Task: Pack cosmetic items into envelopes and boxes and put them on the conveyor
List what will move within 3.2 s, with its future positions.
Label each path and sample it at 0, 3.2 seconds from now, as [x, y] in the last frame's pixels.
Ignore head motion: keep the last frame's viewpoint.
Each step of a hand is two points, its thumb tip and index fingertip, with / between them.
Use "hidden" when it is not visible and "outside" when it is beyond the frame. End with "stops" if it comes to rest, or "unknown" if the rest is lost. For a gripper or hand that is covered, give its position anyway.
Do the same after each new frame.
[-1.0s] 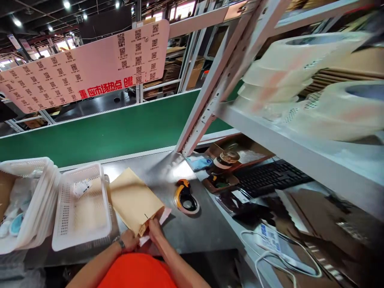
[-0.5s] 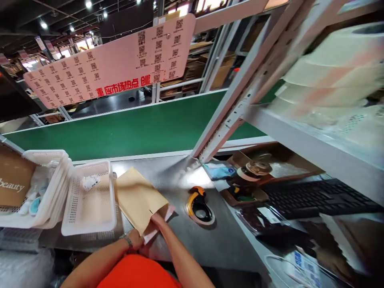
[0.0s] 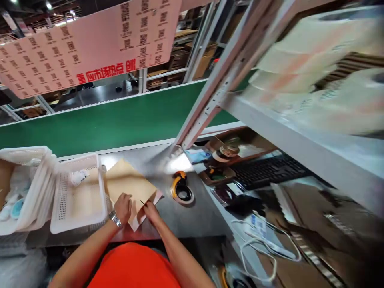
left hand: [130, 200]/[133, 197] [142, 210]/[142, 193]
right hand: [143, 206]/[142, 204] [147, 184]/[147, 189]

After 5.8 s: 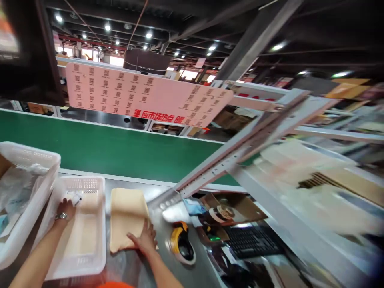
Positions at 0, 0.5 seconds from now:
small tan padded envelope: [129, 218] [141, 218]
white shipping label: [73, 198] [125, 216]
left hand: [73, 207]/[70, 206] [117, 222]/[121, 214]
right hand: [129, 233]/[144, 219] [123, 234]/[122, 224]

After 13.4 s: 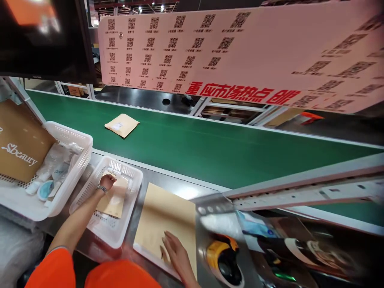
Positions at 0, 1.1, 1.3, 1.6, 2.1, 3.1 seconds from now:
clear bubble wrap pouch: hidden [142, 206] [128, 200] [113, 211] [98, 200] [109, 206]
small cosmetic item: hidden hidden hidden [124, 191] [114, 173] [113, 201]
left hand: [116, 179]/[114, 182] [130, 209]/[133, 218] unknown

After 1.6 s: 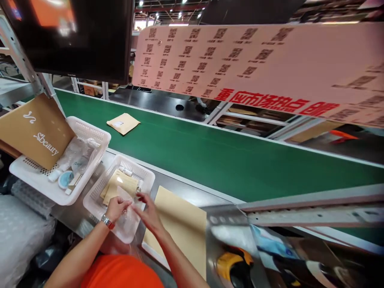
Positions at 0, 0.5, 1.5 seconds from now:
clear bubble wrap pouch: [127, 208] [111, 196] [121, 203]
small cosmetic item: [139, 190] [125, 172] [127, 198]
left hand: [133, 200]/[123, 207] [111, 190]/[110, 201] [115, 192]/[118, 198]
right hand: [133, 204]/[135, 197] [128, 178]/[127, 174] [130, 203]/[126, 197]

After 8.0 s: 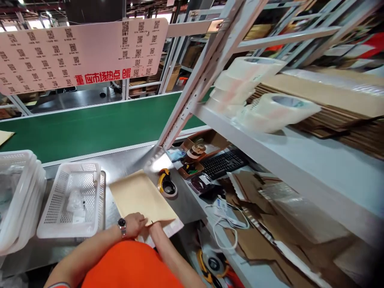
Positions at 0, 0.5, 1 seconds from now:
clear bubble wrap pouch: [76, 202] [76, 202] [77, 189]
left hand: [144, 226]/[147, 225] [97, 192]/[96, 186] [81, 193]/[75, 186]

